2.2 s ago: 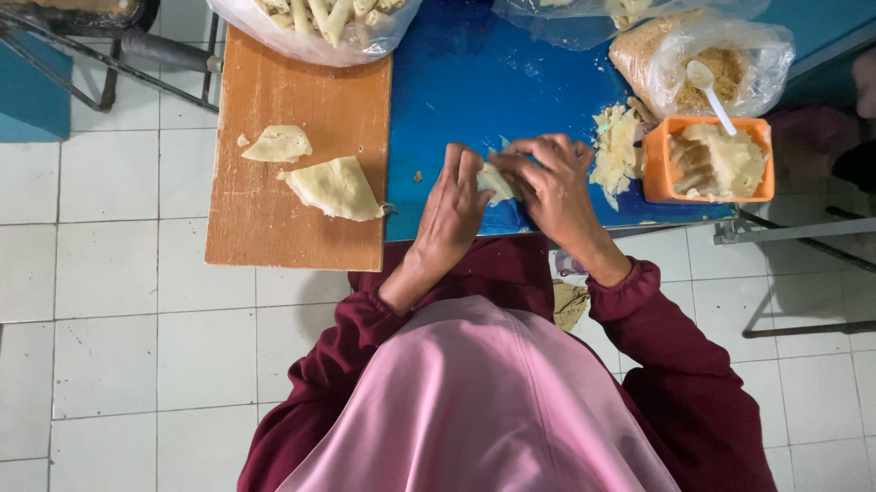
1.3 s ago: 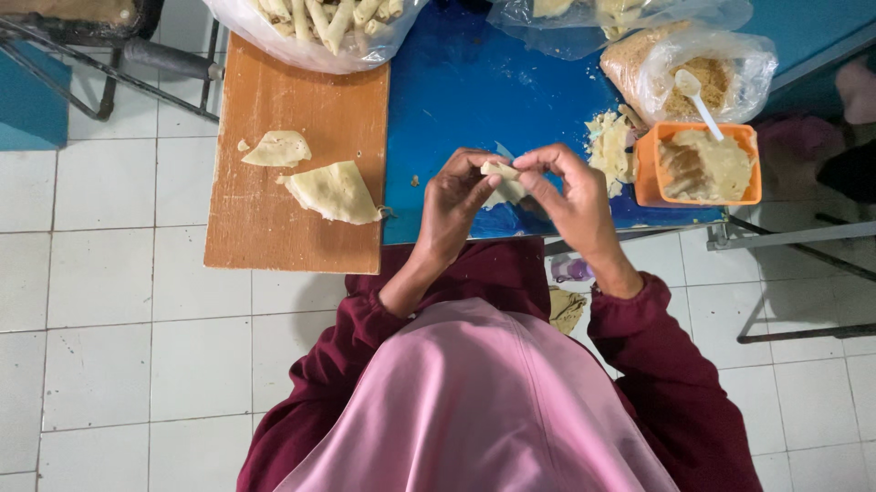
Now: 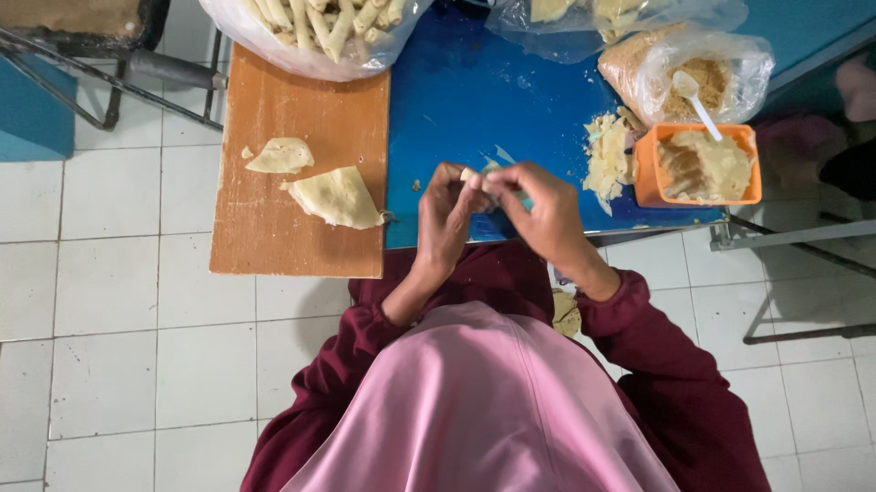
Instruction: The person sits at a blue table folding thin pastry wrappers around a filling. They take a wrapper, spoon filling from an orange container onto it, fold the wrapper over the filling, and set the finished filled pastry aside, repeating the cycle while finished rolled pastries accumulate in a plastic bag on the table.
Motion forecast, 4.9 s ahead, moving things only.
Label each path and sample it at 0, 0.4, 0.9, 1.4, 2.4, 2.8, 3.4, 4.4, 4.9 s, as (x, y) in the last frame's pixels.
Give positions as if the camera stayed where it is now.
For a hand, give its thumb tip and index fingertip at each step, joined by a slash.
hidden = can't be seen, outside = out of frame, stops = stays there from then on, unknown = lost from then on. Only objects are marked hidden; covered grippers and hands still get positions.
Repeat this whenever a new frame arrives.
white plastic spoon: (695, 102) (695, 102) (686, 101) (696, 100) (563, 168) (520, 201) (525, 202) (698, 103) (698, 103)
left hand: (482, 181)/(476, 180) (479, 201)/(460, 180) (501, 185)/(494, 180) (486, 193)/(478, 175) (464, 209)/(458, 174) (466, 207)/(462, 172) (475, 202)/(472, 169) (489, 222)/(488, 190) (497, 231)/(497, 191)
right hand: (491, 183)/(495, 171) (475, 1)/(482, 4) (695, 110)/(709, 114) (722, 111)/(718, 111) (594, 177)/(587, 168) (539, 207)/(541, 204) (548, 205)/(551, 203) (574, 187)/(572, 174) (522, 207)/(523, 202)

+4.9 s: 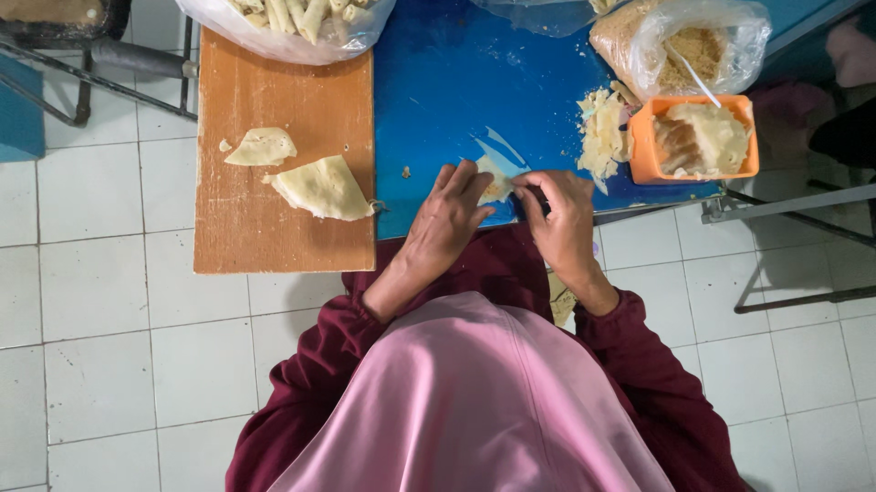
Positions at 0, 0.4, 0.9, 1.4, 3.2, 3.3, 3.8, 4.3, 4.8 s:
stack of pale yellow pastry wrappers: (323, 189) (323, 189) (323, 189) (323, 189) (323, 189) (323, 189) (342, 183) (484, 145) (461, 131)
left hand: (491, 214)/(489, 174) (490, 214)/(483, 176) (466, 180)/(477, 173) (476, 186)/(473, 179) (319, 200)/(284, 171) (319, 200)/(282, 168) (316, 199)/(275, 165) (451, 163)/(469, 139) (444, 149)/(464, 131)
right hand: (515, 189)/(516, 185) (497, 200)/(500, 192) (497, 176)/(495, 172) (483, 192)/(488, 182) unknown

